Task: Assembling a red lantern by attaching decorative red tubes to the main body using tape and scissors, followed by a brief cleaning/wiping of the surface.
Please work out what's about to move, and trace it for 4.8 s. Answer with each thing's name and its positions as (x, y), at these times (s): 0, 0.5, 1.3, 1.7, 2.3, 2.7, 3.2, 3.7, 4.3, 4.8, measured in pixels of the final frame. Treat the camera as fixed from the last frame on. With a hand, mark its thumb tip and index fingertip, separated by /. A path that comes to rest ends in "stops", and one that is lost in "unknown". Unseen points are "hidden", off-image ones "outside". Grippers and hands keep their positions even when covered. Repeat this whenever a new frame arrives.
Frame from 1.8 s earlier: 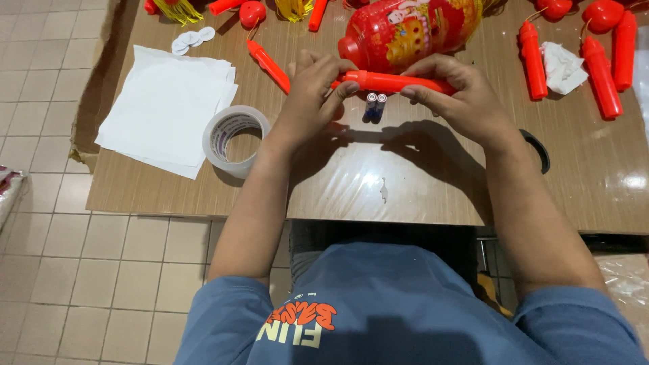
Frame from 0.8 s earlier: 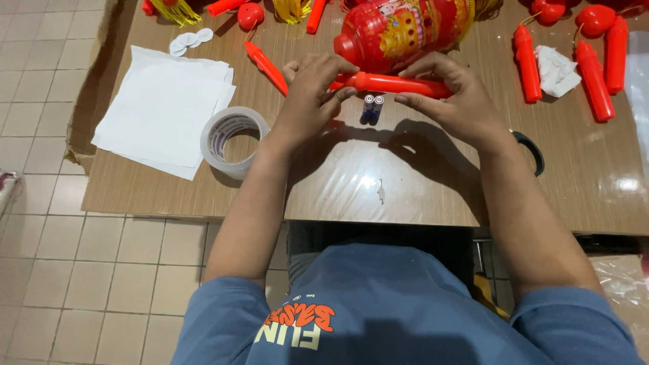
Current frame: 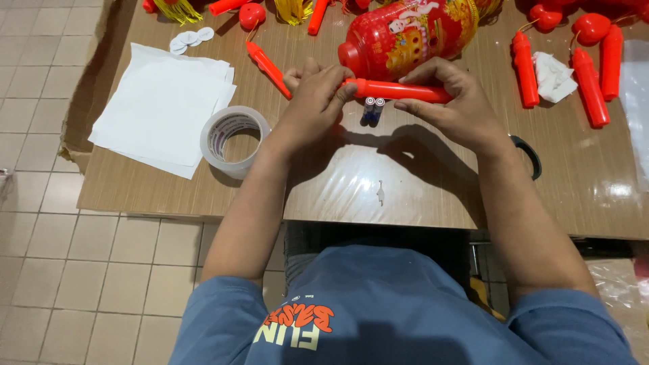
red tube lantern handle: (391, 90) (392, 92) (385, 87) (383, 90) (385, 88) (387, 86) (385, 81) (382, 79) (379, 86) (377, 83)
left hand: (356, 82)/(352, 99) (352, 78)/(353, 102) (354, 79)/(361, 69) (349, 70)/(347, 92) (356, 73)/(349, 93) (361, 84)/(365, 67) (343, 61)/(343, 76) (348, 67)/(352, 73) (349, 66)/(355, 64) (352, 64)/(348, 75)
right hand: (400, 110)/(407, 85) (402, 104)/(414, 86) (400, 94)/(387, 95) (396, 107)/(391, 89) (396, 105)/(393, 86) (406, 88)/(398, 100) (399, 93)/(394, 87) (397, 91)/(393, 97) (393, 99)/(386, 104) (391, 103)/(391, 100)

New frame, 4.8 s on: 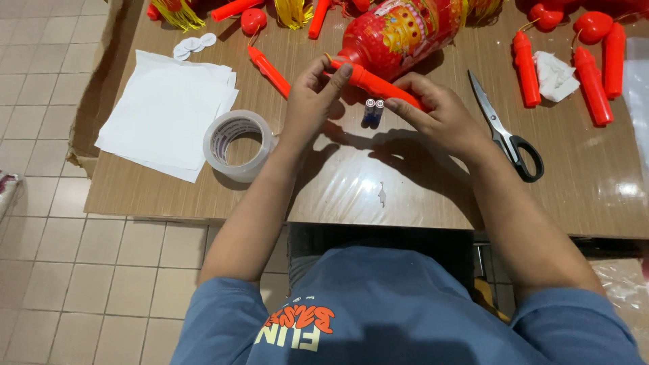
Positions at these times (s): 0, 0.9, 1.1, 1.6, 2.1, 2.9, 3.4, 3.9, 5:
red tube lantern handle: (375, 85) (381, 88) (382, 84) (381, 88) (381, 89) (379, 77) (372, 79) (369, 83) (390, 48)
left hand: (350, 67)/(347, 79) (349, 72)/(356, 63) (351, 69)/(358, 59) (349, 70)/(357, 64) (352, 72)/(354, 72) (342, 66)/(346, 58) (335, 57)/(336, 66) (334, 58)/(339, 65) (368, 89)/(361, 66)
right hand: (390, 105)/(389, 102) (394, 101)/(392, 120) (390, 103)/(386, 109) (388, 104)/(382, 116) (391, 106)/(383, 121) (403, 93)/(396, 99) (390, 109)/(397, 92) (398, 98)/(390, 108) (425, 61)/(408, 77)

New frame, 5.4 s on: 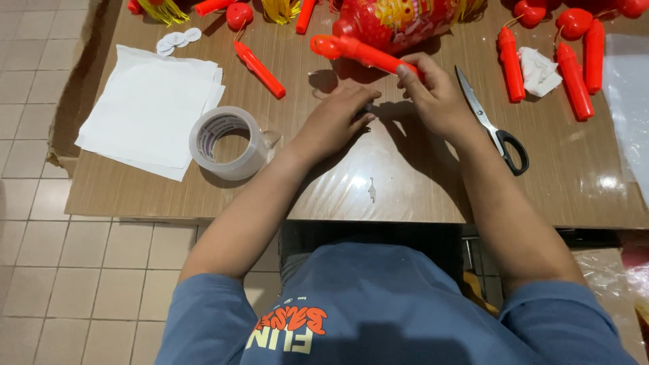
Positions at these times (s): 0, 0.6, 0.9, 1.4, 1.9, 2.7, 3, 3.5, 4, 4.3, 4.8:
red tube lantern handle: (373, 58) (377, 101) (378, 101) (379, 100) (381, 100) (381, 100) (381, 100) (381, 100) (380, 104) (373, 108) (360, 114)
pair of batteries: (365, 109) (362, 100) (363, 102) (366, 102) (385, 91) (558, 4) (542, 16) (543, 19) (539, 21) stops
left hand: (373, 119)/(379, 97) (374, 99)/(374, 82) (377, 107)/(376, 89) (378, 111)/(373, 85) (380, 105)/(369, 65) (376, 132)/(375, 116) (376, 132)/(376, 116) (376, 131)/(377, 115) (377, 122)/(375, 111) (368, 105)/(370, 104) (352, 87)/(357, 82)
right hand: (401, 70)/(394, 69) (375, 115)/(372, 81) (377, 121)/(367, 92) (374, 118)/(364, 105) (384, 114)/(371, 85) (534, 16)/(544, 2) (520, 28)/(536, 24) (529, 32)/(552, 18) (519, 40)/(546, 30) (522, 43)/(555, 15) (422, 104)/(414, 83)

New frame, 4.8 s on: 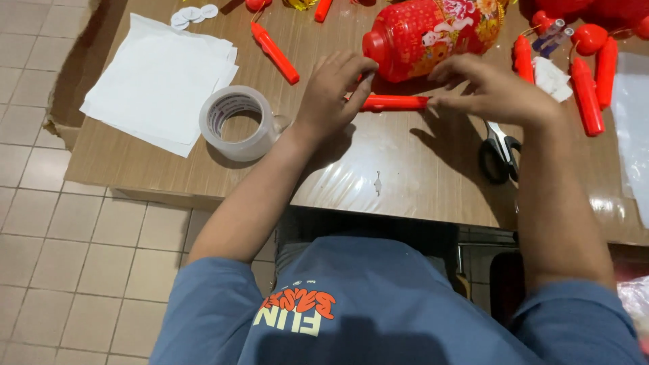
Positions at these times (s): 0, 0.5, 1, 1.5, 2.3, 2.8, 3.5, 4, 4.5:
red tube lantern handle: (380, 102) (387, 114) (390, 114) (379, 111) (373, 113) (392, 77) (374, 86) (362, 63) (358, 70)
crumpled white tissue: (552, 79) (552, 79) (549, 86) (496, 44) (359, 51) (395, 80) (376, 53) (352, 41) (321, 27)
left hand: (370, 78)/(375, 74) (385, 114)/(387, 92) (388, 105)/(389, 94) (382, 80)/(387, 73) (348, 59)/(356, 46) (410, 109)/(391, 86) (372, 71)/(375, 56) (365, 55)/(358, 30) (327, 31)/(333, 32)
right hand: (436, 102)/(429, 81) (454, 80)/(450, 74) (544, 73)/(551, 72) (508, 27)/(509, 30) (391, 133)/(396, 121) (400, 90)/(401, 75) (391, 94)/(376, 87) (364, 115)/(348, 111) (381, 94)/(369, 103)

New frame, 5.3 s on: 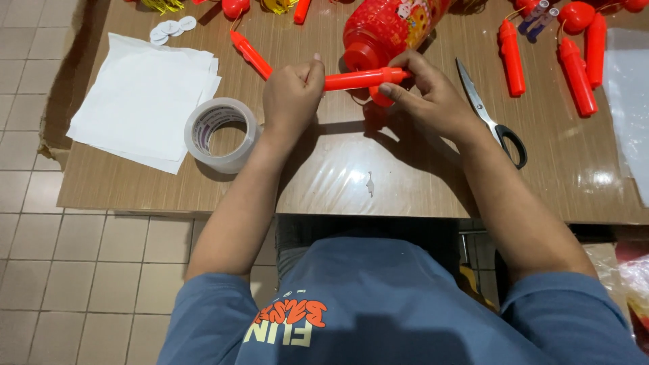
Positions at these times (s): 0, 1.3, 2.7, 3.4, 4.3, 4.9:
red tube lantern handle: (353, 79) (357, 86) (350, 97) (355, 61) (384, 78) (364, 92)
crumpled white tissue: hidden hidden hidden (355, 67) (359, 80) (333, 77)
left hand: (318, 61)/(309, 101) (343, 69)/(337, 104) (336, 58)/(318, 99) (367, 83)/(368, 60) (379, 108)/(358, 88) (352, 85)/(325, 94)
right hand: (384, 89)/(388, 80) (385, 91)/(382, 68) (380, 115)/(380, 85) (366, 108)/(350, 109) (408, 67)/(407, 56) (390, 107)/(399, 92)

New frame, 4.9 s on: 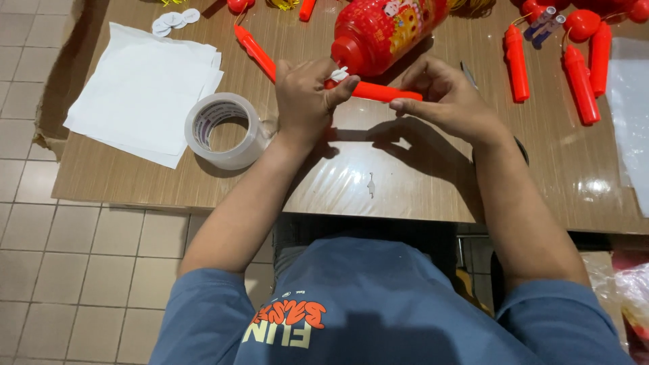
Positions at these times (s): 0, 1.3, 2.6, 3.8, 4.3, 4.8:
red tube lantern handle: (370, 91) (382, 78) (428, 84) (400, 95) stops
crumpled white tissue: (339, 74) (343, 68) (355, 59) (387, 81) (396, 96) (384, 85)
left hand: (358, 83)/(329, 91) (350, 69)/(342, 86) (352, 78)/(348, 52) (379, 102)/(389, 83) (390, 115)/(396, 91) (382, 97)/(386, 89)
right hand: (395, 107)/(405, 92) (407, 67)/(405, 83) (419, 69)/(407, 69) (386, 101)/(373, 84) (394, 95)/(384, 81) (384, 104)/(372, 93)

